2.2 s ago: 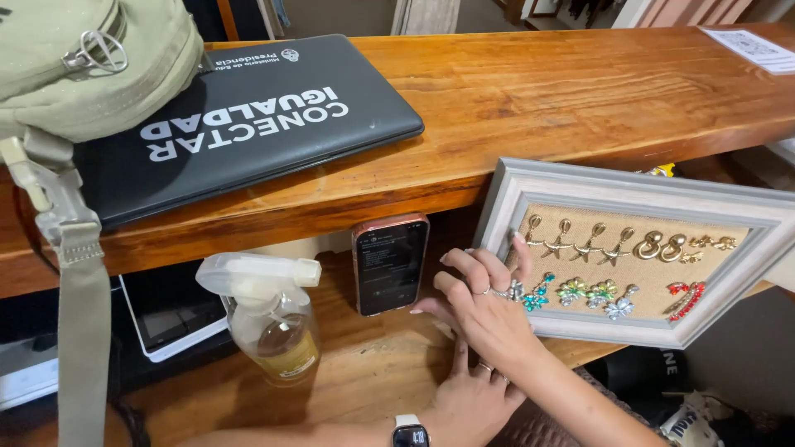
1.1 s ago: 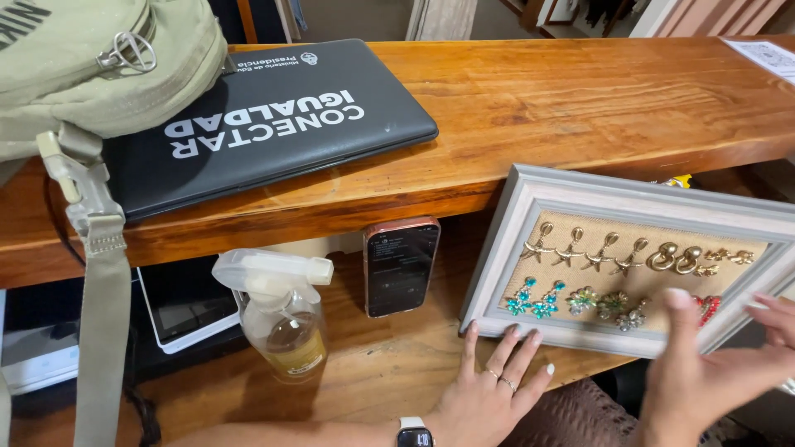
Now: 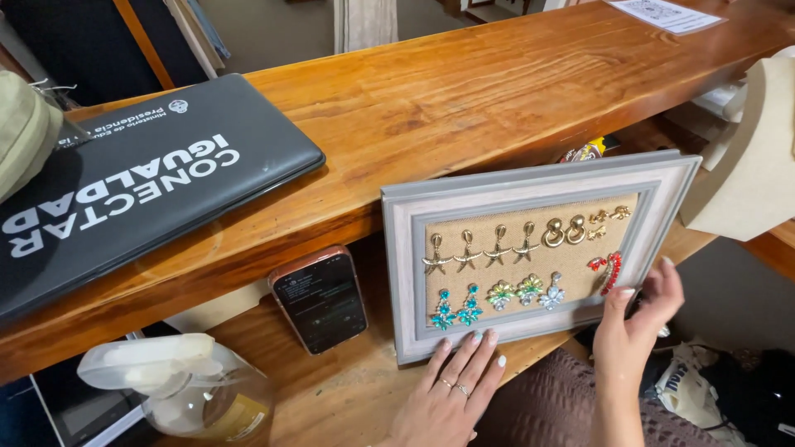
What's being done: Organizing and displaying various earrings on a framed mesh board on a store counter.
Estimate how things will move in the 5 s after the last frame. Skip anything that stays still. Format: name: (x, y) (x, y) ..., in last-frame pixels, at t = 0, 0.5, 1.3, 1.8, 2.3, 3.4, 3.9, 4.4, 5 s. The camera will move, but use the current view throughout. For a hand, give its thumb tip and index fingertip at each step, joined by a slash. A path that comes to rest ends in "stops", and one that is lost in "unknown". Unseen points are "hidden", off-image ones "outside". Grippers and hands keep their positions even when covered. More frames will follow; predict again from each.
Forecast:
left hand: (473, 432)/(502, 360) (473, 414)/(500, 362) (482, 395)/(499, 361) (481, 396)/(499, 364) (479, 395)/(500, 359) (481, 394)/(497, 360) (472, 413)/(499, 359) (479, 399)/(500, 360) (481, 394)/(501, 360)
right hand: (627, 289)/(666, 263) (515, 318)/(543, 306) (472, 302)/(482, 298) (464, 293)/(471, 291) (559, 286)/(573, 284) (496, 291)/(534, 290) (531, 290)/(552, 277) (526, 291)/(535, 285) (588, 280)/(586, 275)

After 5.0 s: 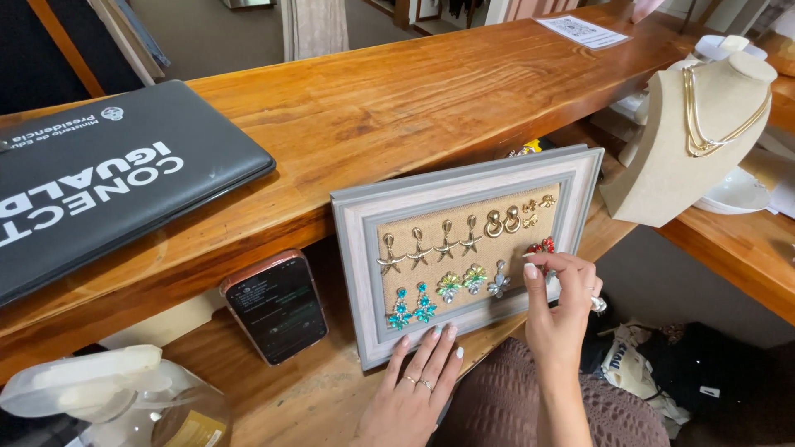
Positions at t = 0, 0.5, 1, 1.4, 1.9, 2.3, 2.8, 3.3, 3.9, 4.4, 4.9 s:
left hand: (444, 385)/(461, 350) (445, 386)/(461, 350) (438, 392)/(459, 350) (435, 402)/(459, 349) (444, 379)/(460, 349) (439, 385)/(460, 350) (442, 382)/(460, 351) stops
right hand: (531, 267)/(529, 263) (505, 275)/(510, 276) (499, 259)/(511, 261) (518, 255)/(528, 255) (591, 248)/(575, 267) (579, 269)/(584, 262) (558, 282)/(592, 267) (566, 278)/(597, 266) (498, 269)/(505, 267) (490, 266)/(497, 267) (506, 263)/(508, 270)

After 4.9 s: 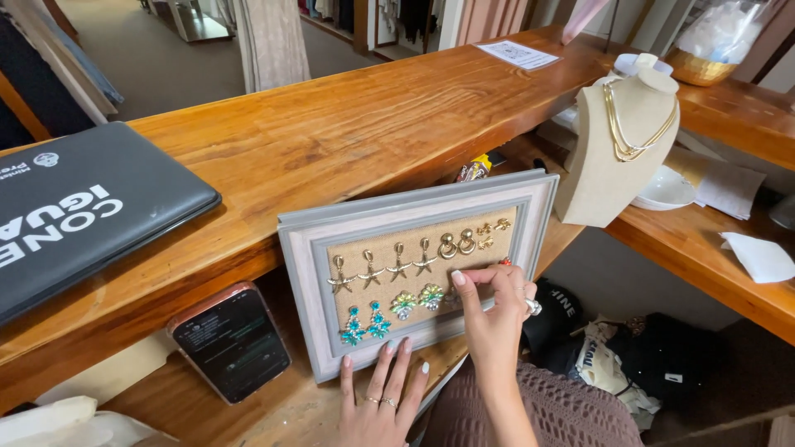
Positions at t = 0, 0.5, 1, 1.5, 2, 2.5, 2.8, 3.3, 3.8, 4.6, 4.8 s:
red crystal curved earring: (506, 263) (506, 263) (506, 263) (492, 270) (485, 268) (484, 265) (490, 268) (492, 263) stops
left hand: (409, 397)/(423, 364) (420, 380)/(425, 364) (415, 387)/(422, 361) (412, 395)/(422, 363) (412, 394)/(420, 363) (414, 387)/(422, 363) (423, 381)/(424, 362) (418, 385)/(424, 362) (400, 409)/(423, 364) (409, 395)/(423, 365) (405, 399)/(422, 365)
right hand: (458, 275)/(461, 282) (453, 275)/(456, 283) (479, 279)/(480, 274) (487, 273)/(501, 268) (485, 268)/(489, 265) (485, 265)/(489, 265) (495, 268)/(496, 267) (503, 256)/(509, 253) (501, 271)/(510, 271) (504, 252)/(506, 256) (506, 250)/(523, 247)

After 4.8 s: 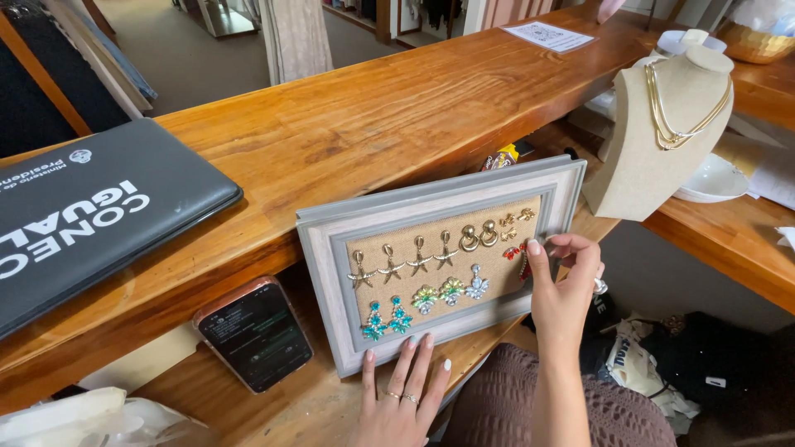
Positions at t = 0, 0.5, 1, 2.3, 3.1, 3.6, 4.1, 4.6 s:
right hand: (536, 245)/(554, 242) (523, 272)/(526, 242) (499, 290)/(498, 278) (487, 280)/(492, 281) (479, 270)/(493, 273) (488, 268)/(488, 267) (476, 272)/(487, 272) (481, 263)/(488, 264)

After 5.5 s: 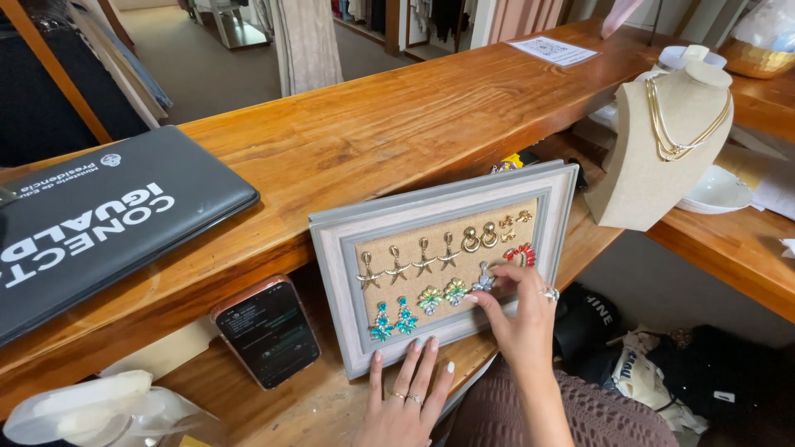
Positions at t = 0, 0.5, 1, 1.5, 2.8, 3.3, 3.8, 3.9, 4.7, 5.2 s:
right hand: (469, 294)/(494, 274) (486, 292)/(508, 275) (503, 286)/(506, 282) (491, 298)/(489, 288) (491, 272)/(491, 277) (491, 273)/(491, 280) (504, 274)/(506, 274) (506, 275)/(507, 274) (448, 303)/(465, 293) (457, 295)/(463, 292)

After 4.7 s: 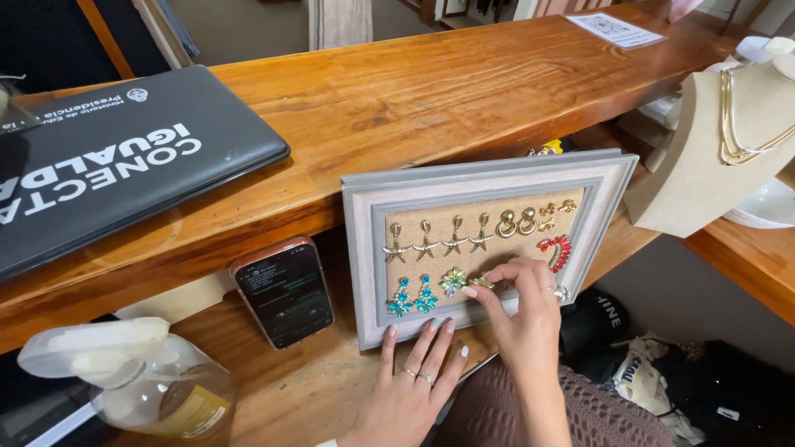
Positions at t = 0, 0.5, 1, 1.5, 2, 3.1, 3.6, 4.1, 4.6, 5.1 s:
right hand: (472, 286)/(491, 278) (482, 280)/(489, 277) (470, 285)/(487, 269) (456, 298)/(468, 288) (459, 284)/(478, 273) (483, 285)/(489, 286) (482, 278)/(494, 274) (470, 291)/(484, 276) (425, 315)/(438, 284) (400, 320)/(415, 287)

